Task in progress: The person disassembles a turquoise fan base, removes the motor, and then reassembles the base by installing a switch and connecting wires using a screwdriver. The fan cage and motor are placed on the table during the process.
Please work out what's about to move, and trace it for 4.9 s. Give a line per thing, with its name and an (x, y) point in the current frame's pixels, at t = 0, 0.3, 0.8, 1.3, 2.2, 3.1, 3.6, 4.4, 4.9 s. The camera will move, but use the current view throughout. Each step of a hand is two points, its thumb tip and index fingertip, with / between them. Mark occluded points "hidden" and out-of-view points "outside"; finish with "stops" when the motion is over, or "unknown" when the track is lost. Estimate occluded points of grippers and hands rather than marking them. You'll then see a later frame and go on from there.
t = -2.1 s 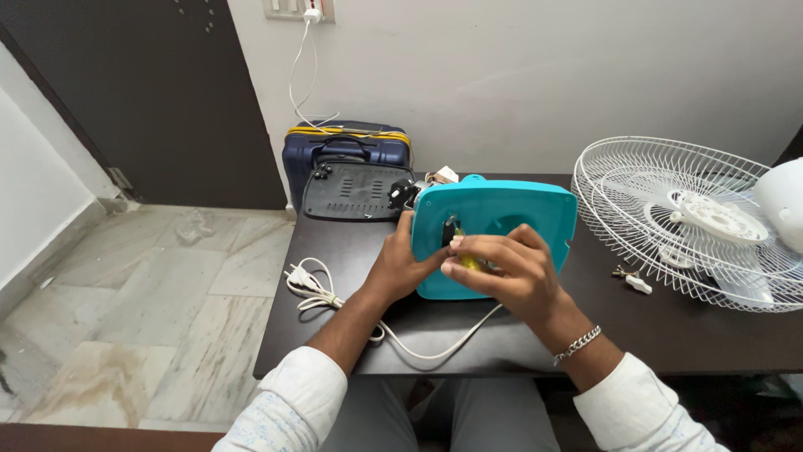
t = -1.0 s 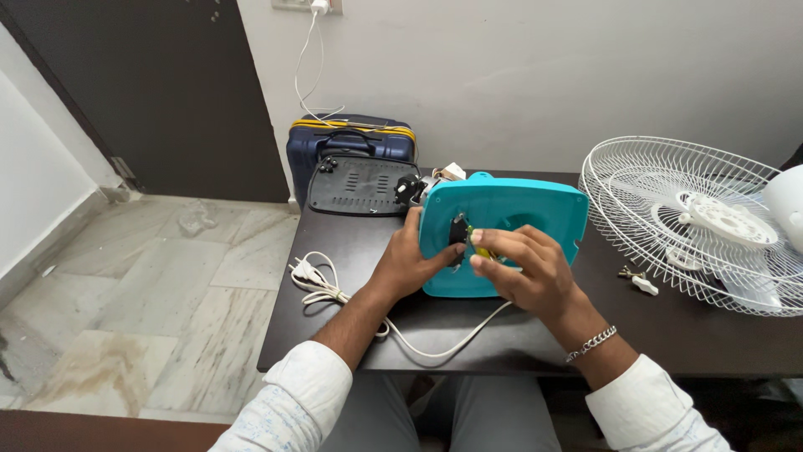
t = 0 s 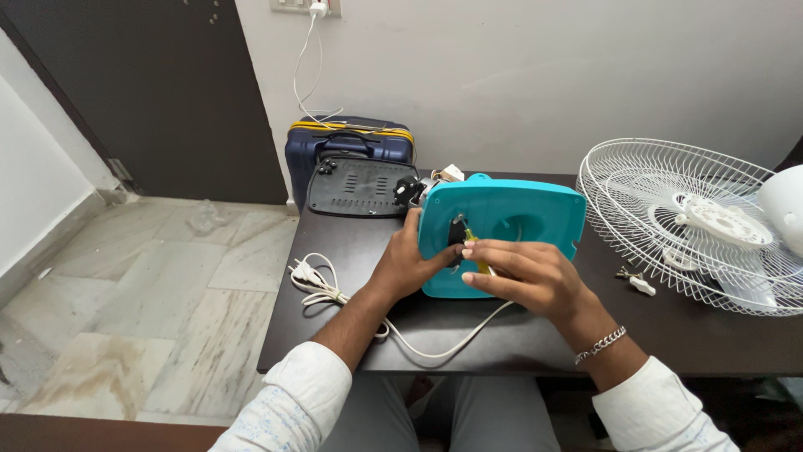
yellow-handled screwdriver: (477, 252) (476, 253) (471, 257) (466, 250) (481, 240) (467, 235) (508, 241) (517, 267) (519, 276)
left hand: (460, 250)/(436, 217) (461, 251)/(436, 216) (458, 250)/(434, 219) (458, 250)/(434, 215) (460, 252)/(435, 218) (458, 249)/(434, 217) (460, 253)/(435, 214) (447, 242)/(428, 205) (374, 198)/(368, 190)
right hand: (478, 278)/(466, 272) (468, 263)/(464, 256) (469, 265)/(454, 265) (461, 271)/(465, 262) (483, 256)/(480, 248) (470, 259)/(463, 254) (499, 242)/(514, 226) (509, 272)/(516, 261) (506, 277)/(519, 270)

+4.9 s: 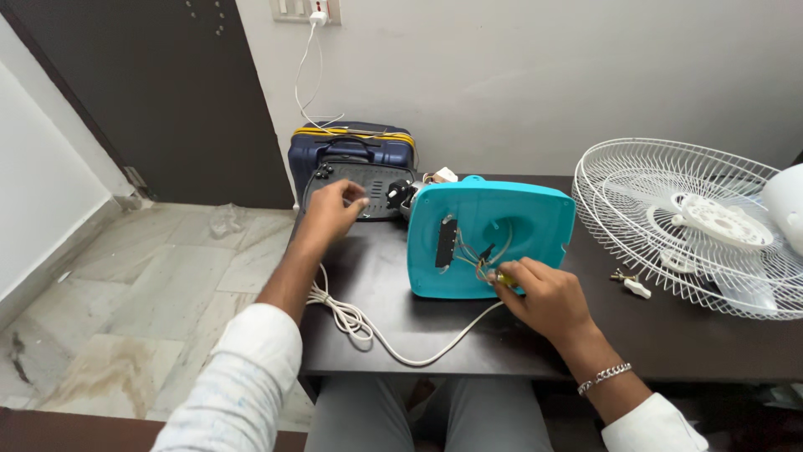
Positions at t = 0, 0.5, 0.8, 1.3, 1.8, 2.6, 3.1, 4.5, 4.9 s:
yellow-handled screwdriver: (504, 279) (506, 280) (507, 279) (508, 282) (491, 302) (463, 304) (468, 303) (470, 280) (472, 276)
small metal screw: (365, 215) (366, 215) (369, 220) (366, 207) (416, 271) (436, 274) (450, 288) (439, 265) (441, 270)
left hand: (365, 200)/(359, 192) (366, 214)/(360, 207) (367, 223)/(359, 217) (365, 209)/(358, 206) (414, 273)/(412, 266) (434, 281)/(427, 264) (444, 293)/(443, 279) (436, 267)/(432, 233) (437, 271)/(429, 239)
right hand: (492, 280)/(504, 272) (496, 281)/(508, 271) (495, 281)/(507, 273) (496, 282)/(508, 274) (474, 290)/(475, 277) (457, 307)/(452, 286) (459, 300)/(460, 277) (460, 281)/(455, 269) (454, 275)/(452, 268)

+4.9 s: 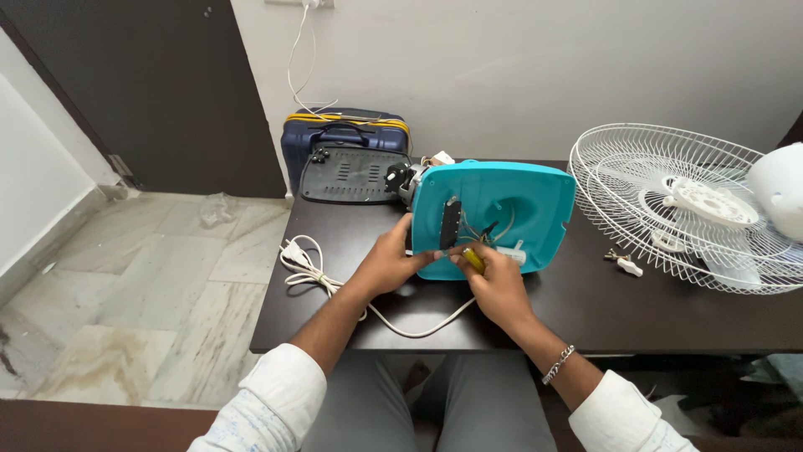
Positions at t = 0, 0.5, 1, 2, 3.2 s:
yellow-handled screwdriver: (473, 259) (469, 262) (469, 262) (452, 273) (453, 275)

